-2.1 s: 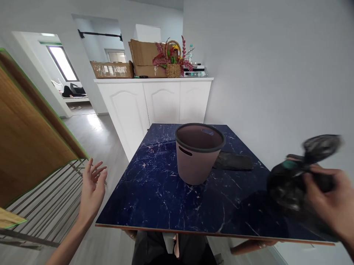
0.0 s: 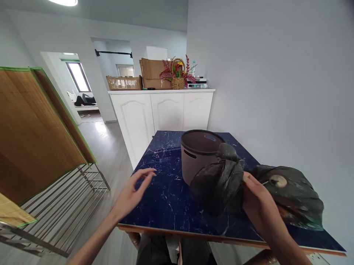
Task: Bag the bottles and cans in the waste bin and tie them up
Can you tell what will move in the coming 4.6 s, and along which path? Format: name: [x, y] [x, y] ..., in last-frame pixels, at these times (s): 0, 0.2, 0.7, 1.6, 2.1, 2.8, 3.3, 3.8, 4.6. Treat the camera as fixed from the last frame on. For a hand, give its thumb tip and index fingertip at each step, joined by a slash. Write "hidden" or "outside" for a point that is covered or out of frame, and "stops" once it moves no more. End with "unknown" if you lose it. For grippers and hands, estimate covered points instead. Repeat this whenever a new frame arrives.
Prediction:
black plastic bin liner: [220, 184] [207, 203] [191, 206] [168, 247] [170, 249] [160, 221] [189, 248] [193, 226] [195, 215]
left hand: [151, 176]/[153, 169] [182, 193]/[184, 180] [181, 191]/[174, 204] [123, 205]/[124, 218] [149, 204]/[158, 191] [97, 136]/[99, 123] [140, 168]/[129, 159] [132, 148]/[124, 136] [90, 178]/[98, 169]
right hand: [242, 178]/[235, 180] [223, 181]/[222, 186] [220, 209]/[226, 192] [205, 204]/[210, 205] [200, 220]/[199, 218] outside [251, 244]/[249, 222] unknown

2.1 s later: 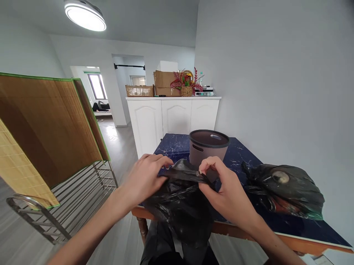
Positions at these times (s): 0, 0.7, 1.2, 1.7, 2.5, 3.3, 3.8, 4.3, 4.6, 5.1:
black plastic bin liner: [181, 202] [175, 182] [196, 196] [201, 193] [200, 183] [162, 181] [192, 165] [216, 152] [215, 150] [210, 146]
left hand: [165, 173]/[172, 165] [133, 120]/[134, 112] [163, 140]/[156, 133] [157, 128]/[155, 117] [124, 152]/[127, 148] [169, 144]/[156, 149] unknown
right hand: [204, 179]/[203, 176] [205, 220]/[206, 229] [240, 192]/[241, 182] unknown

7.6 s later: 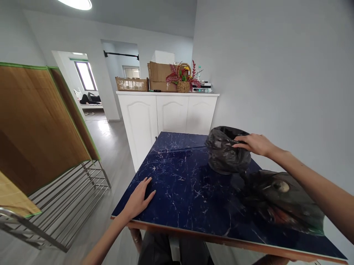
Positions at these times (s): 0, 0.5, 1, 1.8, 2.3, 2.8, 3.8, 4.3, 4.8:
black plastic trash bag: [285, 202] [285, 202] [285, 202] [284, 205] [221, 201] [201, 193] [200, 187] [198, 185] [195, 187]
black plastic bin liner: [228, 148] [248, 153] stops
mauve plastic waste bin: [227, 155] [246, 159] stops
left hand: [155, 191]/[152, 178] [126, 190]/[108, 176] [134, 190]/[115, 175] [144, 197]/[130, 180] [138, 198]/[129, 181] [139, 200]/[132, 182] [152, 199]/[156, 194] [181, 203]/[177, 200] [169, 190]/[168, 186]
right hand: [233, 145]/[234, 142] [259, 166]/[259, 152] [261, 208]/[261, 189] [250, 214]/[245, 210] [209, 226]/[200, 226] [206, 234]/[200, 233] [193, 208]/[195, 207] [187, 202]/[189, 204] [199, 194]/[200, 198]

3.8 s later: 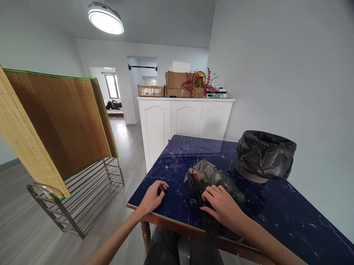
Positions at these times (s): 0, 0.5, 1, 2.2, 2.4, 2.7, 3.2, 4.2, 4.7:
black plastic trash bag: [211, 183] [211, 180] [212, 181] [204, 186] [209, 187] [207, 189] [208, 188] [205, 183] [199, 192]
orange soda can: hidden hidden hidden hidden hidden hidden hidden [181, 175] [154, 152]
left hand: [164, 190]/[167, 186] [192, 197]/[188, 194] [181, 183]/[179, 180] [171, 183]/[162, 173] [184, 197]/[194, 192] [185, 189]/[189, 187] [196, 189]/[195, 177] [184, 179]/[178, 162] [154, 151]/[145, 143]
right hand: [203, 203]/[205, 202] [198, 195]/[200, 198] [210, 188]/[211, 192] [213, 169]/[213, 180] [210, 170]/[213, 182] [212, 173]/[220, 187] [209, 174]/[206, 176] [206, 157]/[206, 162] [203, 178]/[206, 185]

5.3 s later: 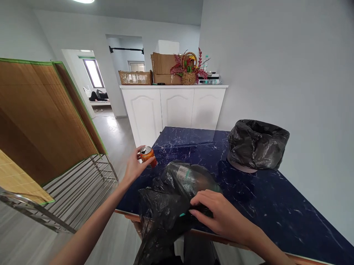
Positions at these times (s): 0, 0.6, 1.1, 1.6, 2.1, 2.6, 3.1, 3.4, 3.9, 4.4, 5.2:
black plastic trash bag: [176, 197] [175, 197] [182, 203] [176, 207] [176, 183] [195, 161] [192, 171] [193, 174] [202, 172] [199, 177] [200, 184]
clear bottle with teal cap: hidden hidden [187, 196] [197, 187] [183, 160] [150, 137] [139, 161] [142, 157] stops
orange soda can: hidden hidden hidden hidden [163, 221] [195, 181] hidden hidden hidden hidden [168, 175]
left hand: [154, 157]/[146, 148] [140, 160]/[135, 158] [187, 192]/[193, 186] [174, 202]/[189, 180] [175, 168]/[184, 153] [152, 141]/[150, 130] [146, 161]/[138, 157] [146, 161]/[132, 153] [182, 178]/[183, 183] [192, 181]/[195, 176] [170, 183]/[165, 169]
right hand: [192, 211]/[193, 212] [194, 196]/[194, 200] [200, 185]/[200, 188] [217, 168]/[215, 170] [217, 151]/[218, 147] [227, 147]/[224, 143] [233, 168]/[227, 163] [232, 168]/[228, 165] [231, 161]/[228, 154] [224, 165]/[221, 163] [226, 178]/[225, 176]

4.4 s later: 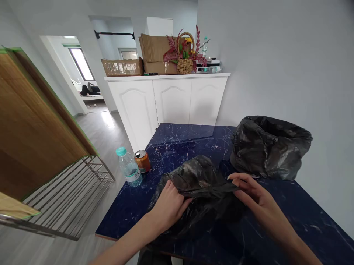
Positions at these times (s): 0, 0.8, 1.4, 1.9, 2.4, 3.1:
black plastic trash bag: [199, 193] [200, 197] [188, 211] [185, 232] [195, 221] [184, 200]
orange soda can: hidden [160, 196] [112, 199] [124, 193] stops
left hand: [191, 199]/[194, 190] [162, 213]/[156, 188] [101, 203]/[116, 195] [131, 202]/[121, 189] [163, 246]/[174, 242] [158, 213]/[160, 217]
right hand: [232, 186]/[226, 179] [232, 193]/[229, 187] [235, 202]/[233, 197] [241, 234]/[244, 222] [191, 222]/[178, 203] [180, 194]/[172, 182]

